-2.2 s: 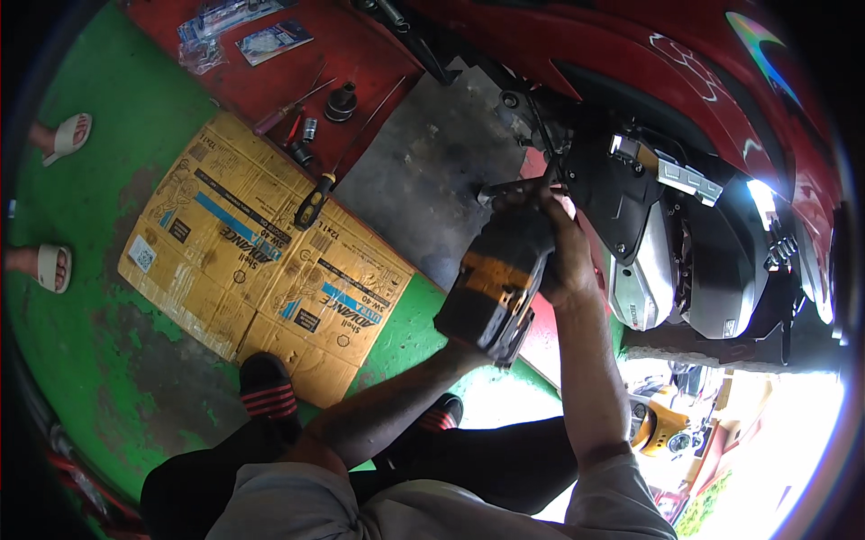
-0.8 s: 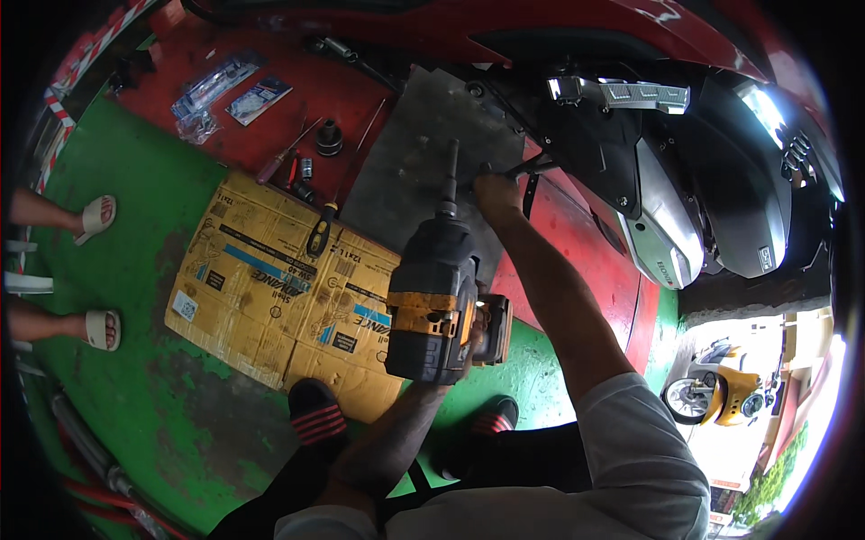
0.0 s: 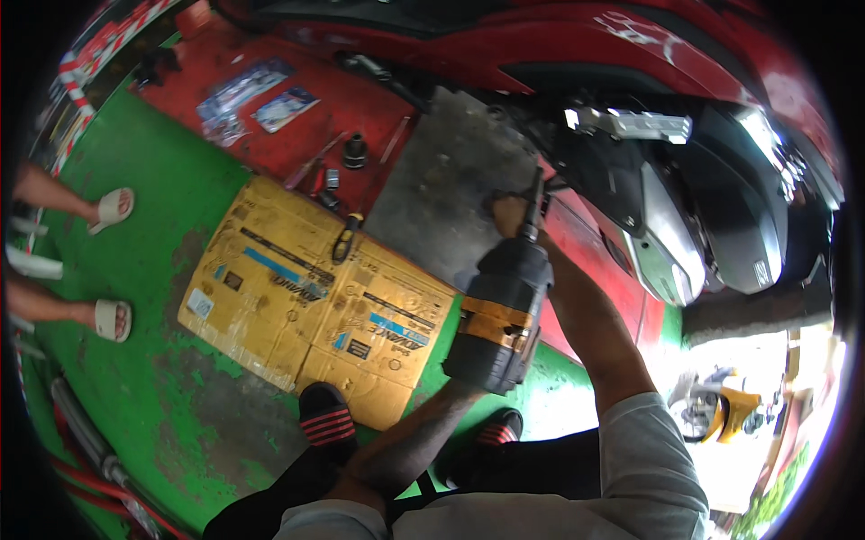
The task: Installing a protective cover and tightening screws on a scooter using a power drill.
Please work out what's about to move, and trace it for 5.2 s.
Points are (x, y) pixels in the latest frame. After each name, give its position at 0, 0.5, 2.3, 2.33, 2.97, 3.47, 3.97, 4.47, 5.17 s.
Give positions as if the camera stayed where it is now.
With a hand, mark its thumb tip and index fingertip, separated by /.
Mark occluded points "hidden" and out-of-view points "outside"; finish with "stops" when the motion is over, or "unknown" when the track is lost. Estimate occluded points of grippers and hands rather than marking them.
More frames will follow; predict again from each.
black and orange cordless power drill: (500, 310) (478, 308) (480, 256) (480, 256) (541, 276) (524, 270) (523, 267) (494, 274) (550, 243)
left hand: (504, 330)/(508, 322) (493, 359)/(508, 340) (501, 291)/(501, 286) (501, 290)/(500, 286) (497, 266)/(525, 244) (526, 308)/(529, 265) (495, 279)/(528, 262) (469, 264)/(510, 253) (518, 245)/(544, 236)
right hand: (500, 215)/(494, 208) (634, 275)/(630, 262) (550, 155)/(535, 145) (550, 155)/(535, 146) (549, 266)/(555, 244) (566, 249)/(552, 244) (571, 233)/(542, 222) (529, 178)/(503, 189) (602, 161)/(552, 151)

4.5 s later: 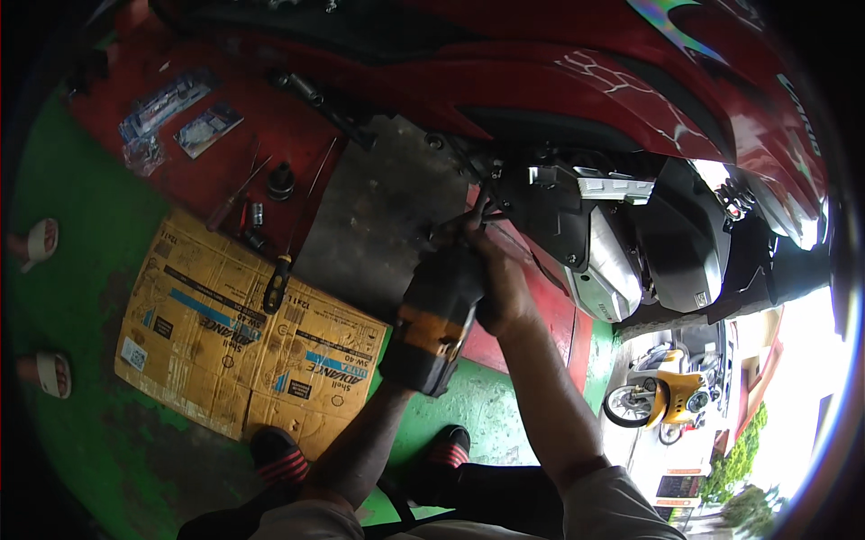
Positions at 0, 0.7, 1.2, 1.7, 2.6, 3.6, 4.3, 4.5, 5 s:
black and orange cordless power drill: (435, 317) (496, 291) (502, 280) (499, 264) (482, 387) (495, 335) (484, 336) (472, 357) (530, 405)
left hand: (407, 305)/(448, 291) (464, 296)/(486, 278) (489, 294)/(497, 271) (513, 318)/(511, 299) (471, 383)/(495, 387) (498, 342)/(517, 329) (499, 352)/(511, 347) (511, 373)/(512, 376) (519, 363)/(556, 367)
right hand: (473, 221)/(443, 231) (551, 205)/(500, 195) (555, 199)/(501, 189) (556, 191)/(509, 182) (519, 317)/(492, 316) (520, 255)/(494, 259) (511, 251)/(483, 254) (498, 276)/(472, 284) (575, 326)/(554, 327)

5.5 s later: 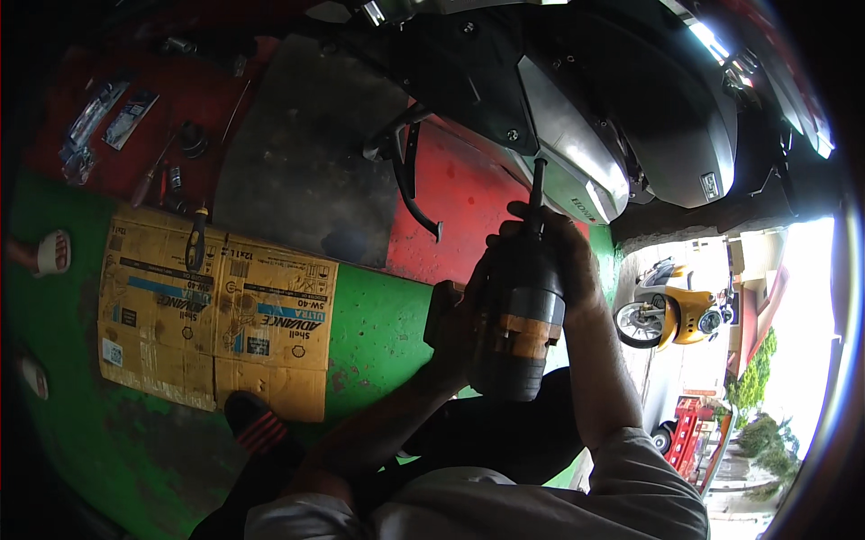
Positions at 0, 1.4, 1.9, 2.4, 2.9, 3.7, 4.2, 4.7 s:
black and orange cordless power drill: (518, 317) (518, 253) (529, 257) (526, 258) (576, 286) (581, 329) (609, 320) (612, 320)
left hand: (466, 273)/(513, 272) (451, 246)/(486, 232) (517, 281)/(489, 184) (512, 290)/(479, 190) (581, 320)/(561, 210) (584, 344)/(577, 256) (609, 338)/(598, 252) (584, 325)/(609, 260)
right hand: (551, 210)/(518, 210) (577, 114)/(519, 116) (567, 121)/(508, 108) (582, 127)/(534, 119) (618, 177)/(582, 160) (638, 213)/(602, 195) (648, 232)/(622, 220) (643, 225)/(615, 224)

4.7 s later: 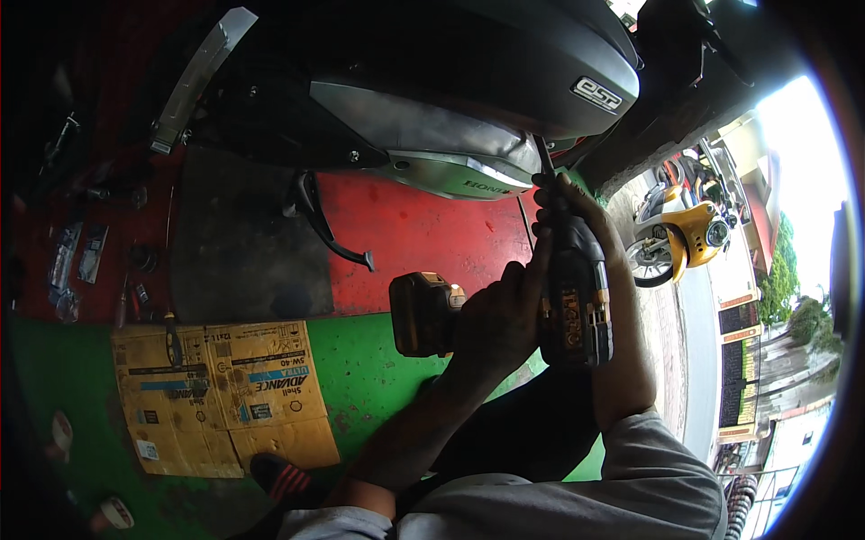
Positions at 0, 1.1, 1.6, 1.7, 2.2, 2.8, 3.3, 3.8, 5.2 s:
black and orange cordless power drill: (568, 292) (547, 317) (542, 317) (541, 315) (557, 336) (488, 322) (481, 315) (461, 342) (374, 313)
left hand: (542, 305)/(534, 230) (522, 325)/(524, 272) (521, 325)/(520, 268) (515, 323)/(524, 269) (542, 343)/(526, 287) (458, 317)/(461, 266) (453, 302)/(455, 256) (429, 337)/(425, 285) (328, 294)/(342, 249)
right hand: (567, 174)/(538, 185) (531, 227)/(517, 234) (528, 224)/(519, 234) (524, 224)/(519, 235) (540, 243)/(531, 258) (471, 230)/(465, 240) (467, 215)/(459, 227) (439, 241)/(436, 252) (374, 194)/(359, 203)

